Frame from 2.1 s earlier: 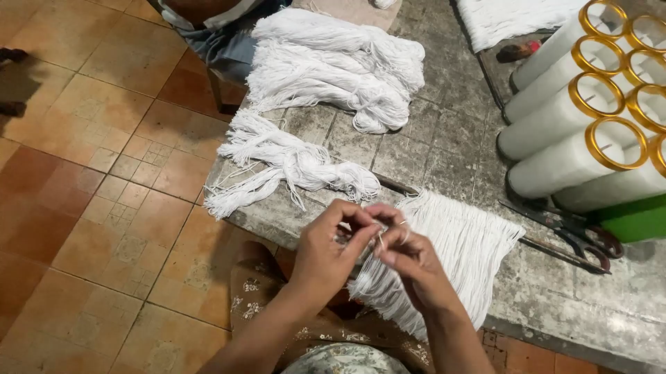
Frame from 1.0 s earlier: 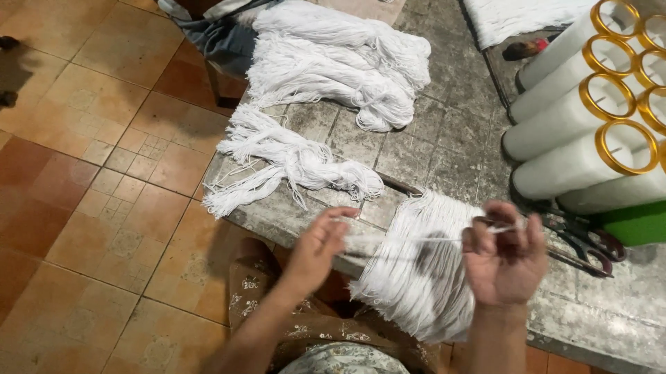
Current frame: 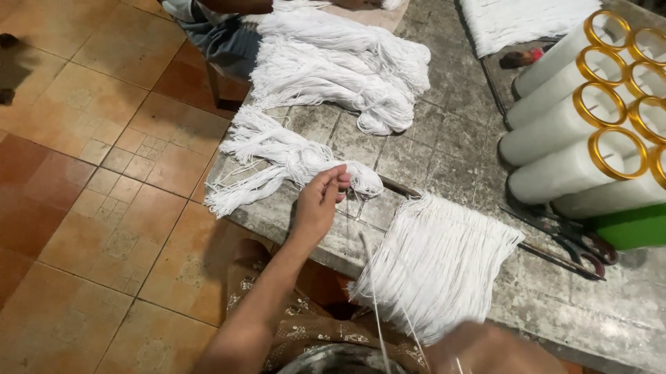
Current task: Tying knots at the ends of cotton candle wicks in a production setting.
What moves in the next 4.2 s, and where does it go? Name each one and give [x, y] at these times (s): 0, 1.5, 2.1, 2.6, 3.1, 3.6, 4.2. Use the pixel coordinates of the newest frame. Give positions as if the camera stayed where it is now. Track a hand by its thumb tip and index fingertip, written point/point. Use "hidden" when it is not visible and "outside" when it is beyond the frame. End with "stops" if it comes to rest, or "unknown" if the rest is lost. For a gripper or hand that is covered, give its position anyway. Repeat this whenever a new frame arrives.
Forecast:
small bunch of white cotton wicks: [401, 322] [407, 225] [406, 224] [414, 219] [382, 222] [376, 221] [387, 225]
left hand: [337, 183]/[345, 168] [315, 208]/[318, 201] [312, 225]/[307, 225] [338, 227]/[333, 227] [312, 231]/[305, 227] [286, 211]/[278, 211] [385, 241]/[383, 199]
right hand: [403, 324]/[403, 322] [473, 213]/[481, 204] [487, 212]/[499, 205] [479, 210]/[489, 204] [445, 215]/[452, 209] [457, 215]/[465, 205] [365, 240]/[376, 231]

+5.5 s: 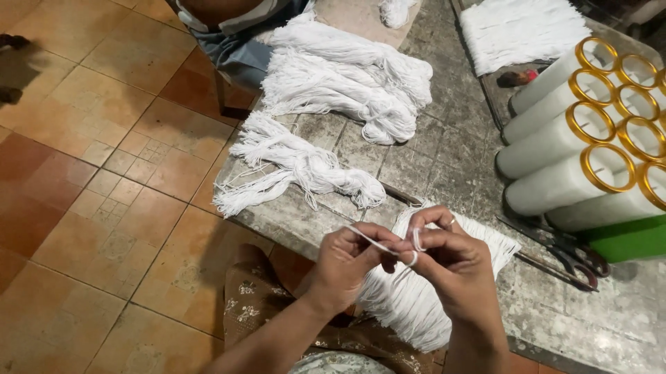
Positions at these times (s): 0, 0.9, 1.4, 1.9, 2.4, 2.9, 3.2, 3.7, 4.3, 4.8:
small bunch of white cotton wicks: [395, 250] [378, 247] [408, 237] [410, 231] [409, 226] [404, 235] [392, 239] [389, 234] [400, 238] [400, 236]
left hand: [391, 252]/[397, 243] [395, 239]/[403, 231] [399, 301]/[398, 301] [397, 226]/[392, 222] [396, 230]/[395, 223] [394, 239]/[390, 229] [387, 233]/[386, 229] [377, 223]/[374, 215] [369, 226]/[366, 218] [380, 247]/[392, 241]
right hand: [400, 257]/[402, 243] [403, 236]/[406, 229] [418, 225]/[438, 221] [408, 238]/[415, 223] [405, 228]/[409, 220] [403, 231]/[403, 232] [409, 226]/[377, 225] [392, 238]/[390, 239] [399, 244]/[402, 245] [384, 243]/[384, 242]

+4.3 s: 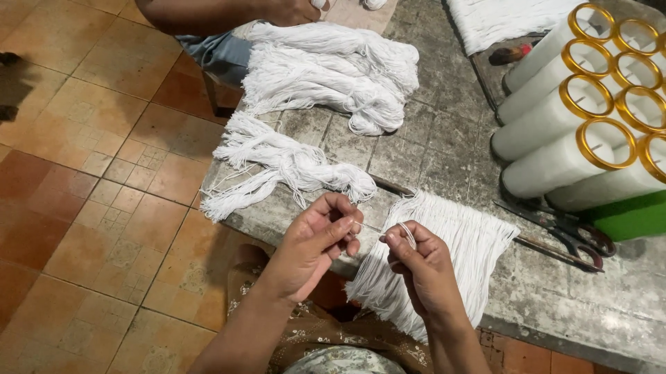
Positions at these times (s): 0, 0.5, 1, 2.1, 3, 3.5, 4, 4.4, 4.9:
small bunch of white cotton wicks: [387, 234] [385, 232] [391, 231] [365, 218] [424, 288] [428, 239] [378, 226] [372, 230] [336, 219]
left hand: [353, 223]/[349, 216] [365, 245]/[377, 238] [379, 243]/[388, 248] [337, 189]/[340, 184] [336, 182]/[341, 171] [360, 226]/[381, 215] [314, 229]/[314, 224] [314, 234]/[304, 216] [312, 212]/[308, 208]
right hand: [388, 239]/[391, 240] [370, 240]/[370, 239] [437, 209]/[383, 189] [367, 216]/[373, 199] [425, 332]/[422, 338] [443, 202]/[447, 197] [421, 197]/[419, 202] [324, 229]/[322, 212] [320, 228]/[322, 226]

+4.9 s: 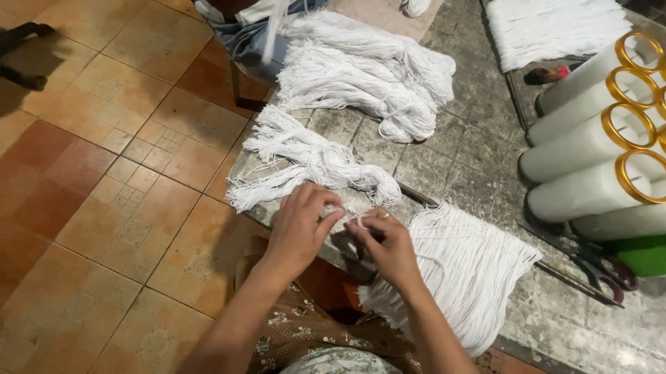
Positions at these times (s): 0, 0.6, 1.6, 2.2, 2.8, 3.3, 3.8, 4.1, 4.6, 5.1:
small bunch of white cotton wicks: [364, 223] [379, 230] [379, 229] [428, 238] [420, 208] [427, 196] [401, 212] [401, 255] [399, 264] [428, 249]
left hand: [341, 214]/[337, 209] [375, 232]/[373, 231] [366, 224]/[367, 223] [366, 233]/[377, 235] [316, 213]/[322, 200] [311, 179]/[311, 175] [397, 230]/[394, 225] [392, 264]/[397, 264] [407, 252]/[413, 232] [427, 274]/[410, 253]
right hand: [347, 231]/[348, 228] [365, 238]/[368, 231] [363, 236]/[367, 232] [470, 200]/[472, 235] [510, 205]/[513, 205] [496, 215]/[504, 210] [386, 221]/[391, 210] [395, 259]/[390, 255] [418, 258]/[419, 253] [422, 242]/[432, 235]

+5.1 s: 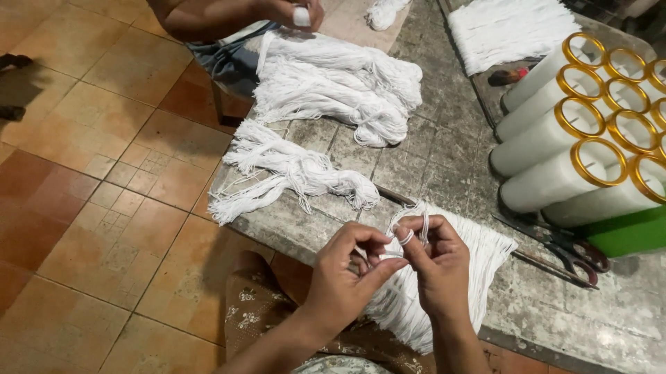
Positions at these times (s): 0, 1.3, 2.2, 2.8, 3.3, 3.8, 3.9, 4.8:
small bunch of white cotton wicks: [404, 240] [393, 232] [384, 240] [383, 236] [399, 250] [390, 249] [391, 250] [409, 238]
left hand: [402, 263]/[386, 244] [384, 241]/[379, 238] [365, 226]/[367, 228] [364, 232]/[359, 227] [378, 267]/[375, 264] [384, 236]/[385, 224] [368, 229]/[376, 217] [393, 266]/[389, 283]
right hand: [400, 235]/[409, 228] [416, 235]/[393, 228] [391, 239]/[387, 241] [388, 245]/[379, 239] [387, 245]/[390, 240] [400, 252]/[380, 258] [437, 235]/[389, 217] [464, 218]/[415, 192]

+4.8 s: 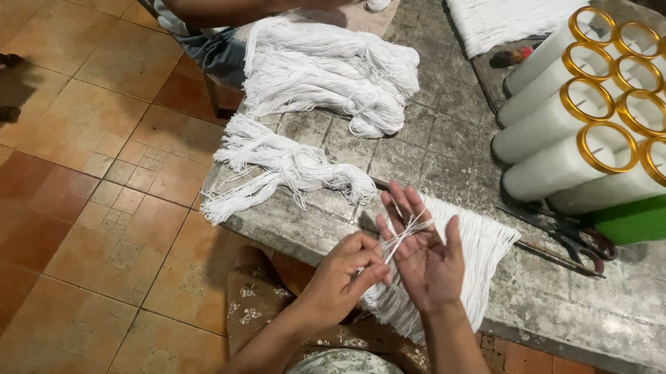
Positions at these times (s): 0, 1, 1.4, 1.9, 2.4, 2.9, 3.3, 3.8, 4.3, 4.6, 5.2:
small bunch of white cotton wicks: [402, 237] [375, 251] [371, 257] [367, 246] [363, 256] [350, 239] [356, 229] [386, 283] [387, 218] [344, 217] [334, 220]
left hand: [386, 267]/[383, 283] [371, 246]/[367, 236] [366, 253]/[366, 248] [367, 258]/[367, 260] [366, 268]/[362, 263] [313, 260]/[317, 262] [332, 191]/[341, 183] [345, 193]/[375, 199] [300, 224]/[316, 215] [290, 216]/[293, 211] [304, 206]/[302, 204]
right hand: [458, 214]/[407, 188] [386, 238]/[355, 227] [384, 240]/[349, 225] [390, 237]/[349, 223] [391, 224]/[351, 227] [365, 210]/[372, 205] [359, 212]/[362, 209] [368, 254]/[372, 246] [465, 212]/[468, 206] [374, 217]/[380, 220] [322, 231]/[328, 230]

